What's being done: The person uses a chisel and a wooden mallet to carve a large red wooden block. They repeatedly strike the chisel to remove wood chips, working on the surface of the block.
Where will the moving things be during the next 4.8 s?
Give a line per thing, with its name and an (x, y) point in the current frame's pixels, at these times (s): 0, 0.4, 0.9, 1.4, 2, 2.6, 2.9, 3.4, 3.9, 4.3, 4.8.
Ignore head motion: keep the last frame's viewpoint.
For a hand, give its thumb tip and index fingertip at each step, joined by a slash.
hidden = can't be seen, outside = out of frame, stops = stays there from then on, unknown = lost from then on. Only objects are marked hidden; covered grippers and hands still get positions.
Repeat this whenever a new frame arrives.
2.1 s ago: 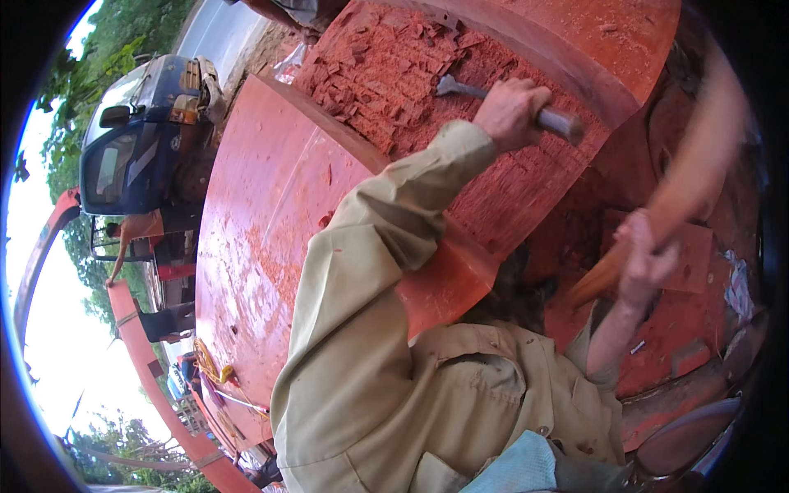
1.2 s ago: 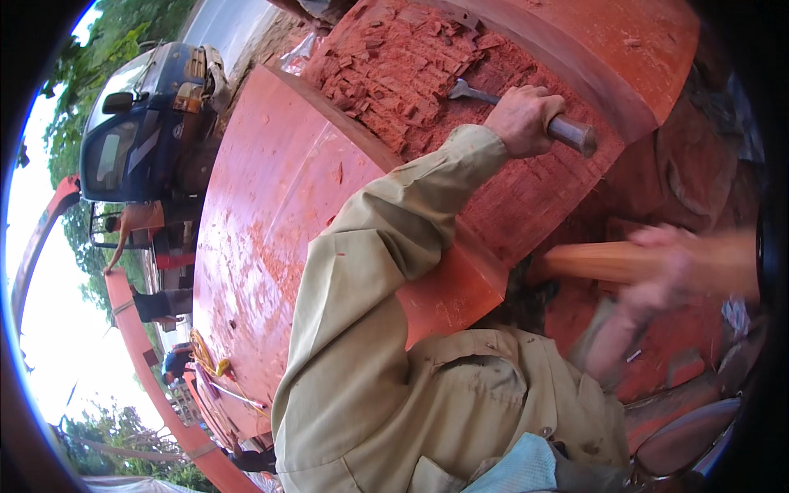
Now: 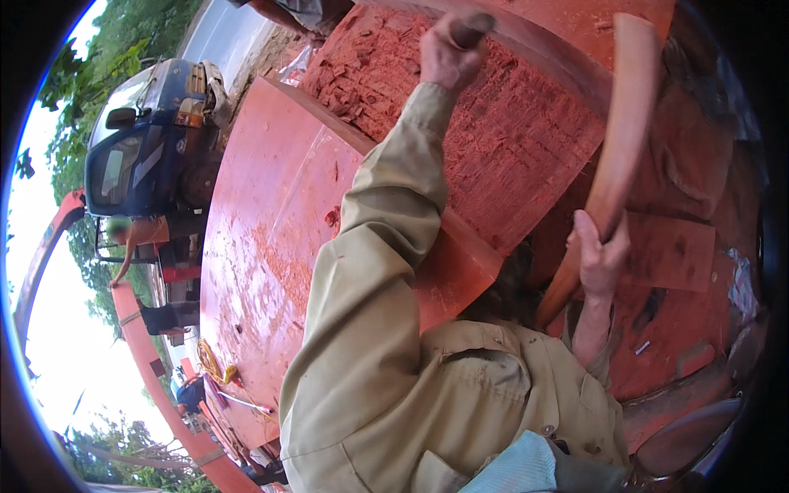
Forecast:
metal chisel with wooden handle: (461, 37) (509, 143) (496, 139) (496, 134) (477, 125) (484, 145) (482, 141) (472, 140) (461, 109) (466, 93) (445, 95)
long curved wooden mallet: (613, 179) (652, 238) (579, 180) (576, 180) (648, 201) (649, 271) (624, 179) (641, 195) (596, 148) (617, 191) hidden
left hand: (499, 46)/(496, 35) (537, 160)/(543, 149) (521, 154)/(527, 143) (518, 152)/(523, 140) (502, 142)/(509, 130) (510, 161)/(519, 147) (507, 155)/(513, 143) (493, 156)/(500, 142) (482, 117)/(482, 101) (504, 100)/(491, 89) (474, 106)/(456, 94)
right hand: (581, 219)/(592, 210) (621, 257)/(627, 245) (556, 225)/(573, 206) (558, 223)/(570, 212) (608, 234)/(614, 222) (652, 263)/(657, 223) (589, 234)/(602, 212) (599, 238)/(604, 222) (575, 207)/(584, 194) (604, 120)/(604, 121) (533, 81)/(533, 83)

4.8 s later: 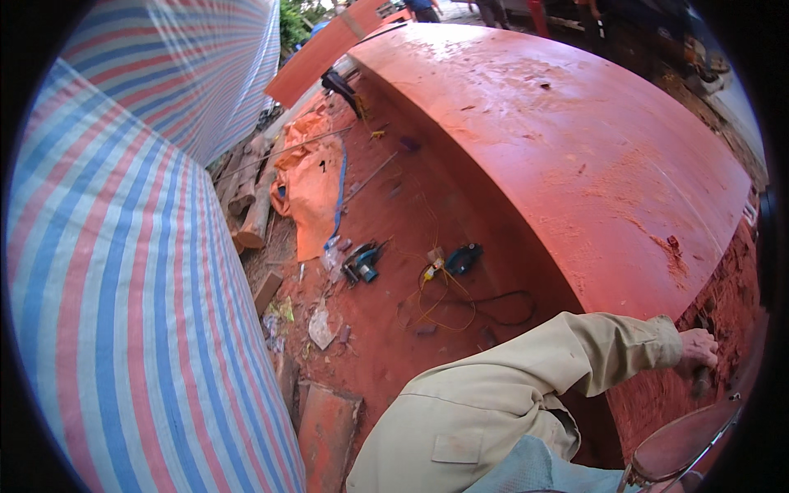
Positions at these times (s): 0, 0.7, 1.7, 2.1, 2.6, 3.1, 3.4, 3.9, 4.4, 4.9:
metal chisel with wooden handle: (703, 361) (714, 353) (702, 353) (706, 347) (679, 374) (697, 370) (678, 370) (664, 409) (664, 371) (666, 371)
left hand: (687, 382)/(699, 371) (705, 373)/(717, 361) (699, 374)/(705, 359) (697, 386)/(705, 362) (665, 396)/(677, 397) (680, 396)/(694, 398) (665, 386)/(677, 391) (645, 423)/(663, 425) (650, 381)/(661, 392) (652, 382)/(659, 394)

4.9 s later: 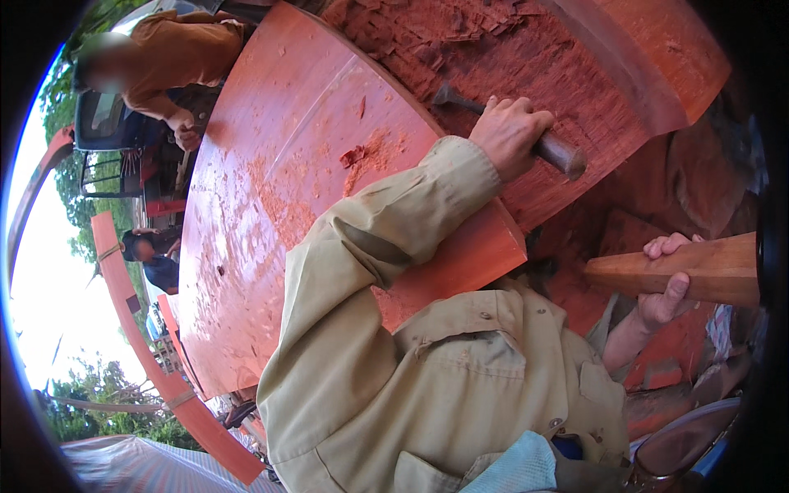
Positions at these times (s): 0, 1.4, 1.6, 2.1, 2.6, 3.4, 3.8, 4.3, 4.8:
metal chisel with wooden handle: (512, 127) (494, 122) (488, 116) (473, 88) (502, 134) (498, 126) (488, 87) (483, 94) (478, 94)
long curved wooden mallet: (688, 270) (663, 260) (562, 157) (588, 153) (676, 230) (649, 196) (680, 221) (669, 224) (676, 237)
left hand: (527, 148)/(542, 132) (507, 142)/(514, 129) (498, 135)/(507, 122) (477, 106)/(488, 84) (513, 162)/(533, 146) (513, 149)/(529, 131) (504, 105)/(516, 89) (518, 125)/(526, 105) (514, 113)/(525, 95)
right hand: (683, 282)/(695, 232) (627, 263)/(639, 232) (553, 210)/(568, 196) (560, 217)/(576, 199) (634, 248)/(640, 235) (561, 224)/(586, 205) (618, 241)/(633, 228) (618, 251)/(627, 239) (632, 254)/(642, 239)

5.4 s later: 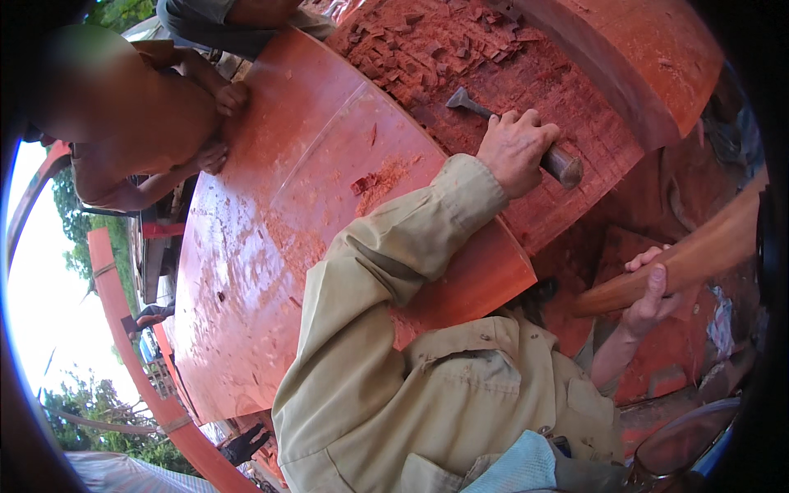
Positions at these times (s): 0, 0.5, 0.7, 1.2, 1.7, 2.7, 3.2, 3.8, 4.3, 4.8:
metal chisel with wooden handle: (515, 134) (513, 130) (513, 130) (497, 119) (494, 115) (536, 111) (534, 107) (508, 81) (561, 116) (570, 109)
long curved wooden mallet: (688, 259) (642, 173) (669, 250) (570, 155) (568, 153) (670, 271) (656, 214) (593, 155) (671, 240) (682, 272)
left hand: (527, 161)/(544, 142) (528, 155)/(541, 142) (528, 152)/(541, 136) (515, 143)/(528, 128) (510, 137)/(521, 120) (547, 130)/(561, 119) (544, 130)/(555, 116) (526, 105)/(533, 88) (575, 144)/(592, 133) (584, 134)/(599, 123)
right hand: (660, 270)/(668, 248) (594, 240)/(614, 225) (610, 249)/(623, 227) (562, 213)/(586, 191) (552, 200)/(575, 179) (661, 262)/(668, 243) (605, 203)/(619, 193) (571, 185)/(584, 181) (644, 248)/(645, 246) (682, 256)/(684, 238)

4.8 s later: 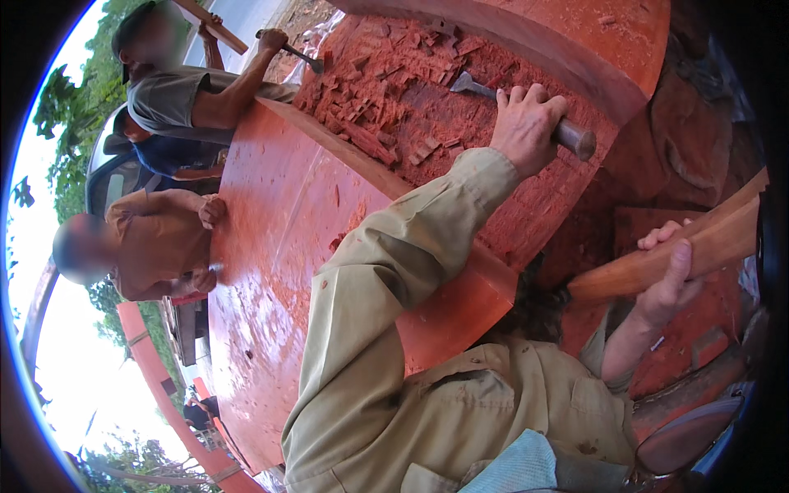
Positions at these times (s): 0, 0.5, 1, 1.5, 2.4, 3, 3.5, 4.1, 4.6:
metal chisel with wooden handle: (524, 112) (514, 102) (510, 99) (523, 101) (527, 87) (533, 87) (563, 100) (557, 87) (548, 89)
long curved wooden mallet: (681, 253) (670, 233) (588, 145) (657, 217) (678, 229) (667, 229) (701, 264) (687, 213) (618, 153)
left hand: (546, 133)/(558, 116) (535, 129)/(541, 108) (527, 128)/(532, 108) (542, 118)/(551, 102) (551, 105)/(553, 92) (551, 105)/(559, 84) (585, 123)/(597, 107) (579, 104)/(587, 88) (572, 112)/(577, 98)
right hand: (676, 235)/(676, 213) (632, 204)/(627, 215) (567, 191)/(578, 176) (627, 238)/(631, 234) (661, 201)/(655, 196) (639, 240)/(642, 238) (706, 253)/(705, 230) (670, 191)/(670, 171) (613, 198)/(620, 189)

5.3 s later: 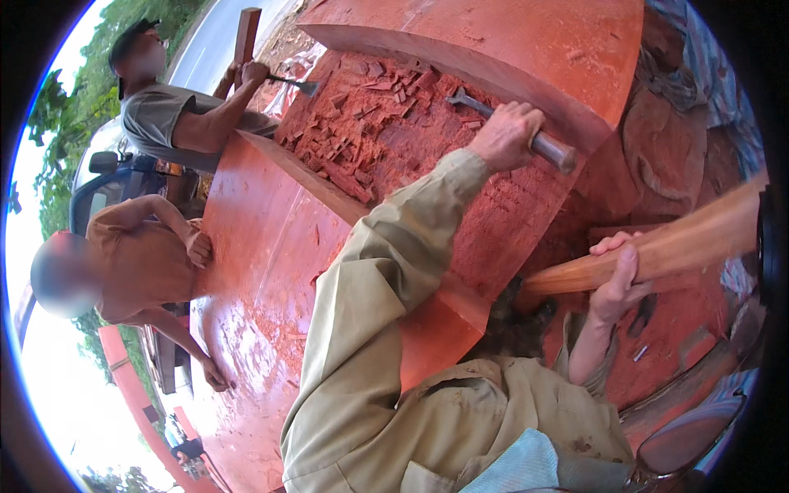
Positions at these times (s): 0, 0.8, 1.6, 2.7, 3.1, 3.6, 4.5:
metal chisel with wooden handle: (512, 127) (346, 70) (528, 157) (517, 152) (516, 161) (515, 161) (504, 157)
long curved wooden mallet: (653, 253) (598, 191) (675, 238) (679, 289) (678, 278) (643, 230) (576, 214)
left hand: (529, 142)/(532, 131) (378, 49)/(366, 53) (550, 178)/(562, 159) (539, 176)/(547, 160) (536, 187)/(550, 170) (532, 183)/(543, 167) (529, 174)/(535, 162)
right hand: (625, 245)/(621, 239) (569, 237)/(580, 231) (643, 267)/(644, 255) (695, 276)/(692, 252) (674, 276)/(673, 254) (585, 262)/(603, 241) (560, 254)/(574, 247)

